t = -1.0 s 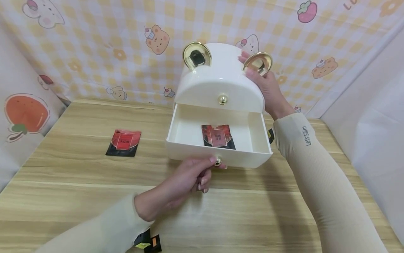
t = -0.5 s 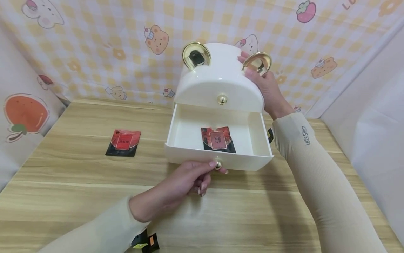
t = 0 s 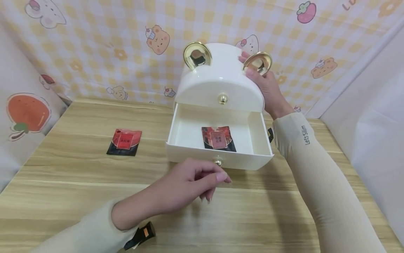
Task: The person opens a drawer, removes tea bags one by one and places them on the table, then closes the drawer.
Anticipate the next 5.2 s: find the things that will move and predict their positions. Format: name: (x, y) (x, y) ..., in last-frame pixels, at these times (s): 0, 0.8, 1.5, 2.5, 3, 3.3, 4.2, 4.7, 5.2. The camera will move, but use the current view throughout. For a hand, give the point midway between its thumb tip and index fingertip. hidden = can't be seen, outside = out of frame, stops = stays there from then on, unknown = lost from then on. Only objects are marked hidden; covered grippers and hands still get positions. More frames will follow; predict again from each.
dark red and black tea bag: (218, 138) (218, 138) (220, 139) (219, 134) (203, 111) (175, 113) (145, 134) (152, 146) (153, 141)
left hand: (226, 180) (213, 136) (205, 138) (204, 132) (183, 107) (156, 99) (133, 121) (145, 134) (145, 130)

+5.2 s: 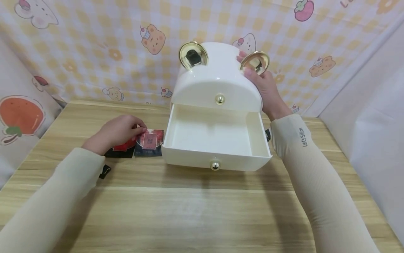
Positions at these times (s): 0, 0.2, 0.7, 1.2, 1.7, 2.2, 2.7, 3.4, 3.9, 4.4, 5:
white rectangular drawer with gold knob: (216, 156) (216, 156) (216, 156) (216, 156) (216, 156) (216, 156) (217, 151) (219, 140) (219, 131) (218, 125) (217, 118)
left hand: (142, 132) (142, 131) (145, 136) (177, 185) (219, 173) (221, 167) (219, 163) (220, 150) (220, 140) (219, 133) (219, 126)

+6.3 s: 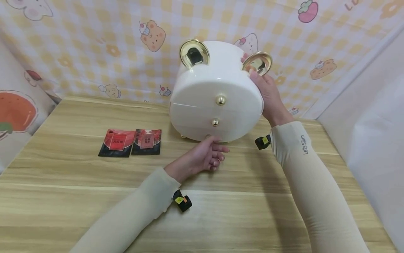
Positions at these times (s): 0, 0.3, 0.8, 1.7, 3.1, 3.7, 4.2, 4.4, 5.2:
white curved drawer with gold knob: (211, 134) (211, 134) (211, 135) (210, 136) (211, 169) stops
left hand: (222, 146) (215, 141) (212, 141) (210, 147) (213, 180) (216, 188) (205, 153) (204, 153) (201, 155)

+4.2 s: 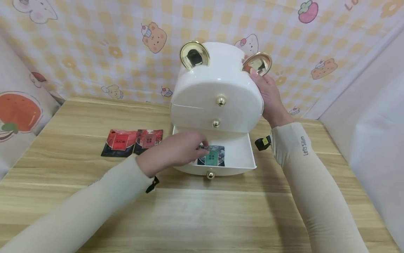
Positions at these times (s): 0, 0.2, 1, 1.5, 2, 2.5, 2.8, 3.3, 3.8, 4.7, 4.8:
green and black tea bag: (211, 156) (211, 156) (212, 156) (212, 153) (199, 141) (144, 127) (121, 130) (88, 139) stops
left hand: (206, 152) (205, 153) (202, 154) (200, 153) (181, 143) (126, 129) (102, 126) (80, 129) unknown

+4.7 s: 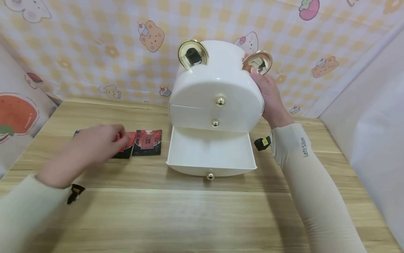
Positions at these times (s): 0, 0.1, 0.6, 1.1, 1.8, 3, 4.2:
white curved drawer with gold knob: (211, 169) (211, 169) (211, 169) (211, 170) (213, 167) (211, 150) (211, 138)
left hand: (124, 140) (134, 151) (185, 191) (213, 185) (215, 177) (212, 158) (211, 145)

